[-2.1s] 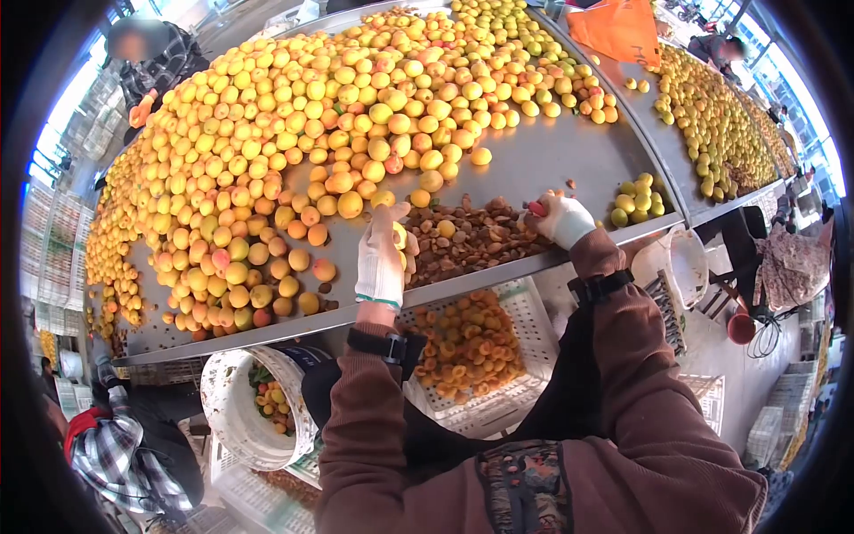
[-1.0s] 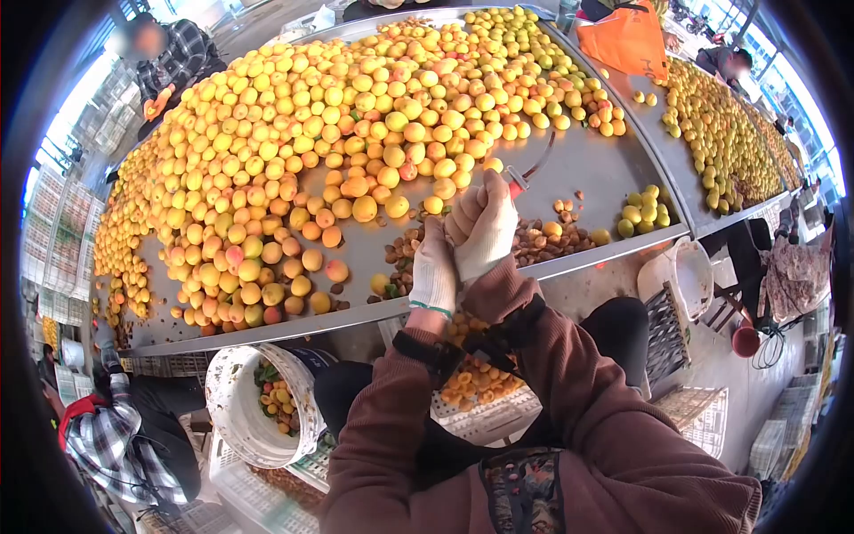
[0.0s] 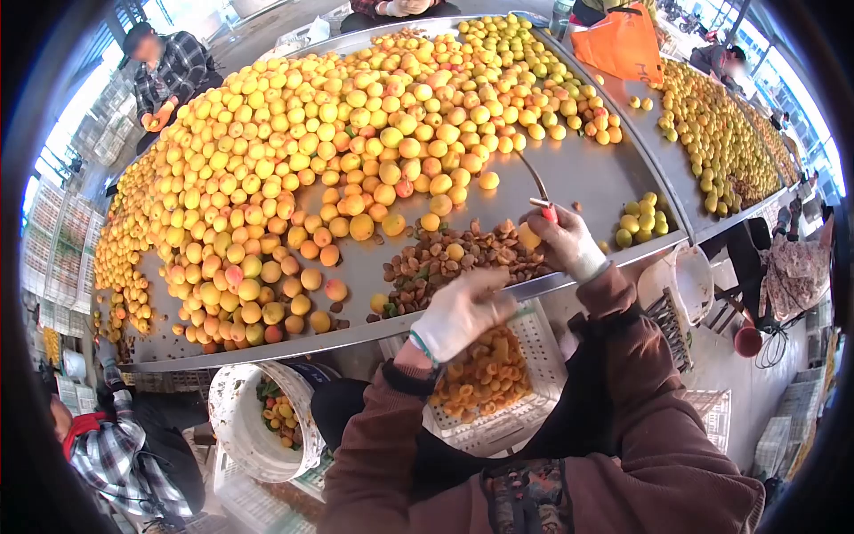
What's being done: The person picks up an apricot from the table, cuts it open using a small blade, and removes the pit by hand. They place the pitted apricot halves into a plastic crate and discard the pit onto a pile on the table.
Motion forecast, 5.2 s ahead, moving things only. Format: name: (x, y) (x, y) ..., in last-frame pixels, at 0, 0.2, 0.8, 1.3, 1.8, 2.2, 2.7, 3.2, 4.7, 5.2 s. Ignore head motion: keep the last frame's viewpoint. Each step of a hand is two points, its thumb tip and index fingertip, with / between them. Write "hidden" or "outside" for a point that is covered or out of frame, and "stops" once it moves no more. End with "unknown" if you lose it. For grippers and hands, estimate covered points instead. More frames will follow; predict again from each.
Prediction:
red-handled curved knife: (544, 204) (511, 241) (494, 269) (499, 264) (503, 265) (491, 260) (477, 255) (492, 245) (454, 284) (464, 273)
yellow apricot: (528, 236) (490, 265) (469, 259) (481, 273) (474, 268) (467, 260) (456, 253) (447, 243) (442, 265) (446, 252)
left hand: (508, 303)/(508, 288) (492, 271)/(496, 251) (465, 274)/(460, 238) (475, 285)/(473, 250) (468, 276)/(476, 251) (466, 271)/(468, 245) (456, 267)/(458, 246) (447, 253)/(443, 235) (440, 270)/(449, 254) (433, 261)/(451, 248)
right hand: (532, 224)/(526, 224) (502, 255)/(493, 249) (498, 283)/(495, 285) (506, 283)/(481, 276) (510, 281)/(479, 273) (492, 273)/(471, 271) (475, 264)/(459, 274) (485, 255)/(486, 260) (464, 299)/(472, 284) (460, 291)/(456, 264)

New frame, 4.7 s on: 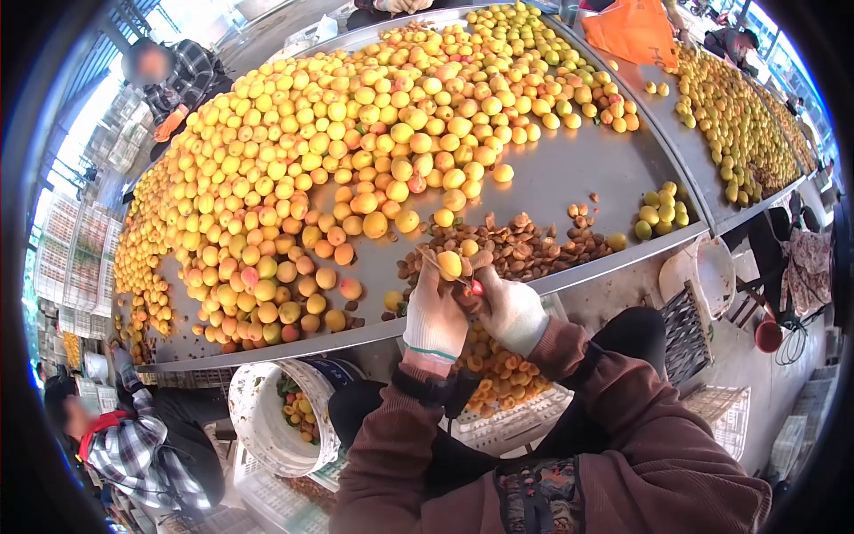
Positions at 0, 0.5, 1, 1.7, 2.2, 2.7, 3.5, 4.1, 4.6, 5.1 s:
red-handled curved knife: (466, 282) (476, 271) (467, 263) (472, 263) (470, 281) (474, 281) (472, 276) (514, 235) (506, 245) (513, 234)
yellow apricot: (448, 266) (455, 253) (455, 251) (455, 251) (455, 263) (449, 272) (470, 270) (487, 269) (477, 273) (483, 268)
left hand: (450, 269)/(459, 252) (442, 260)/(461, 246) (445, 254)/(458, 242) (448, 254)/(456, 236) (438, 258)/(465, 254) (421, 264)/(457, 263) (473, 267)/(491, 272) (495, 274)/(501, 257) (477, 262)/(475, 260) (495, 273)/(491, 256)
right hand: (476, 297)/(485, 282) (471, 290)/(469, 262) (467, 286)/(462, 289) (474, 282)/(463, 272) (466, 294)/(471, 275) (474, 293)/(481, 270) (481, 288)/(497, 274) (499, 245)/(501, 243) (494, 263)/(488, 259) (501, 259)/(489, 252)

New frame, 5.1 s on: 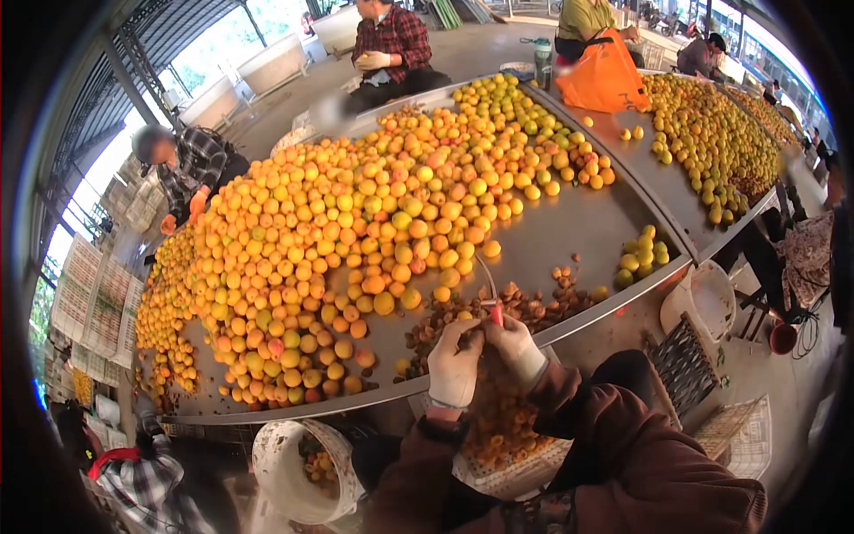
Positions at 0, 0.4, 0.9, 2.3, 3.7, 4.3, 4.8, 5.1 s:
red-handled curved knife: (494, 303) (498, 300) (493, 298) (462, 333) (470, 324) (463, 321) (465, 315) (477, 307)
yellow apricot: (464, 316) (464, 316) (464, 316) (444, 329) (458, 324) (452, 318) (456, 322) hidden
left hand: (479, 337)/(476, 324) (432, 317)/(435, 315) (490, 378)/(500, 371) (434, 335)/(439, 320) (430, 329)/(449, 324) (431, 327)/(443, 316) (425, 331)/(451, 331) (445, 333)/(461, 327)
right hand: (484, 325)/(475, 320) (486, 320)/(482, 325) (483, 315)/(489, 309) (464, 348)/(465, 348) (472, 346)/(470, 332) (468, 340)/(465, 325) (466, 345)/(469, 322) (478, 326)/(479, 312)

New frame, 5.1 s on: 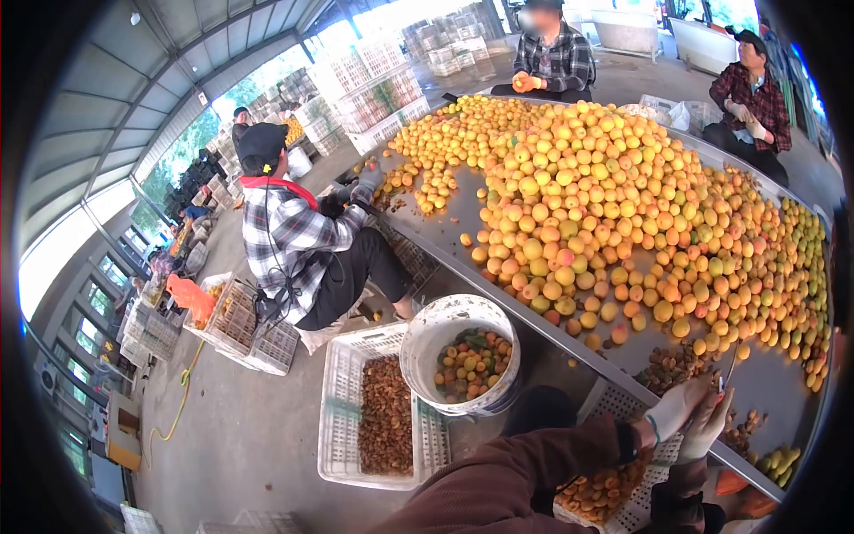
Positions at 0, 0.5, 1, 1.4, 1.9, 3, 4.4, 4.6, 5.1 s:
red-handled curved knife: (722, 382) (708, 390) (702, 399) (716, 389) (737, 389) (732, 382) (725, 385) (726, 388) (769, 390)
left hand: (699, 378)/(703, 384) (697, 394)/(705, 402) (694, 402)/(699, 409) (702, 386)/(707, 396) (708, 392)/(709, 393) (703, 386)/(712, 378) (695, 406)/(712, 380) (702, 392)/(707, 377) (700, 394)/(705, 388)
right hand: (712, 395)/(716, 386) (703, 397)/(702, 400) (701, 402)/(703, 404) (700, 396)/(706, 393) (724, 396)/(722, 392) (711, 395)/(712, 388) (716, 394)/(709, 384) (710, 397)/(710, 391) (761, 383)/(747, 396)

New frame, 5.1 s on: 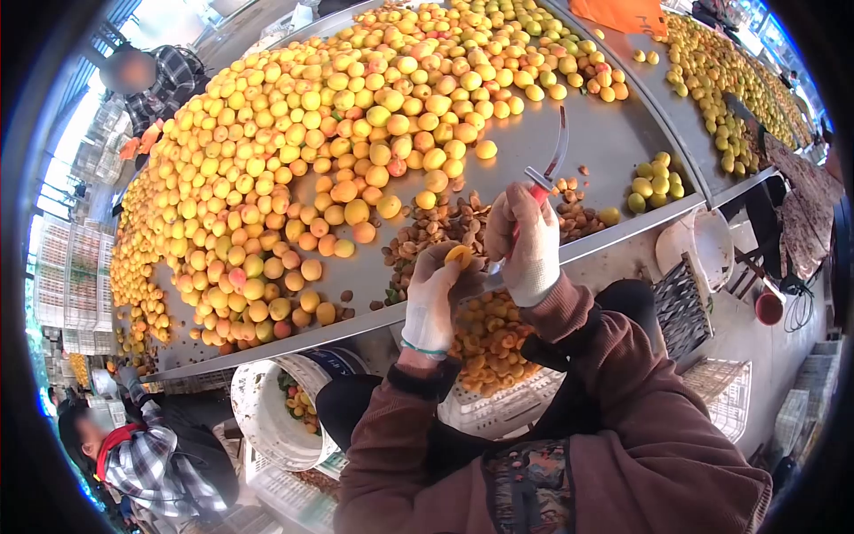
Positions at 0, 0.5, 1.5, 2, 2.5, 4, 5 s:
red-handled curved knife: (542, 180) (518, 203) (565, 145) (623, 217) (642, 226) (575, 248) (614, 189)
white plastic crate of apricot halves: (491, 350) (491, 350) (491, 350) (494, 341) (491, 320) (473, 332) (473, 332)
left hand: (452, 263)/(457, 247) (458, 254)/(458, 247) (489, 300)/(494, 297) (524, 423)/(522, 407) (517, 377)/(516, 372) (546, 437)/(545, 438) (299, 324)/(317, 311)
right hand: (517, 186)/(513, 215) (482, 191)/(479, 218) (536, 149)/(538, 184) (593, 224)/(594, 240) (617, 237)/(613, 244) (582, 181)/(581, 197) (602, 219)/(592, 195)

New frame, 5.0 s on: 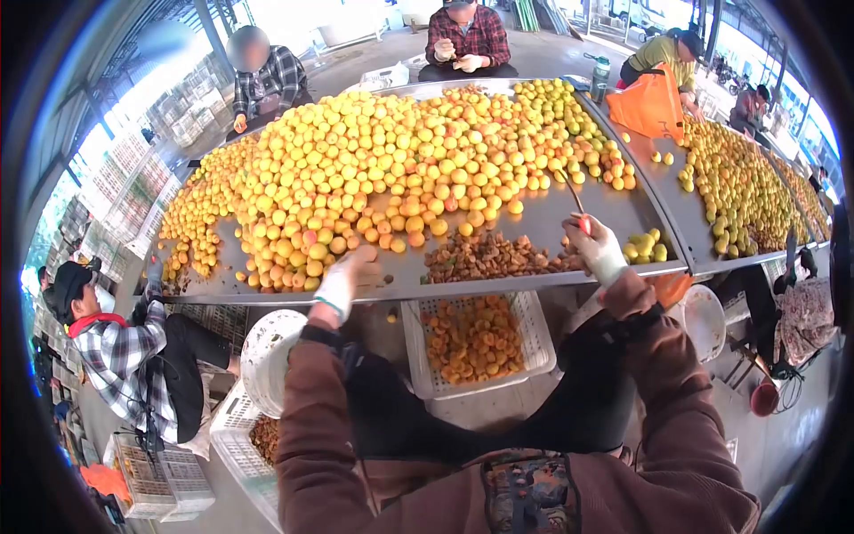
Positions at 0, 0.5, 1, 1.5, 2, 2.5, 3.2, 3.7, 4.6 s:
red-handled curved knife: (582, 215) (604, 216) (516, 146) (508, 190) (542, 257) (497, 281) (411, 228) (453, 269) (450, 249)
bunch of whole apricots: (467, 198) (467, 198) (470, 194) (489, 232) stops
left hand: (364, 253)/(376, 257) (322, 186)/(324, 194) (428, 168)/(420, 170) (464, 200)/(459, 199) (419, 233)/(425, 236) (406, 259)/(413, 261) (383, 250)/(396, 249) (428, 276)/(444, 273) (410, 245)/(432, 235)
right hand: (571, 230)/(569, 221) (602, 226)/(596, 222) (510, 152)/(516, 148) (508, 194)/(509, 191) (531, 265)/(534, 262) (486, 293)/(494, 291) (409, 235)/(414, 223) (443, 284)/(444, 269) (450, 259)/(447, 262)

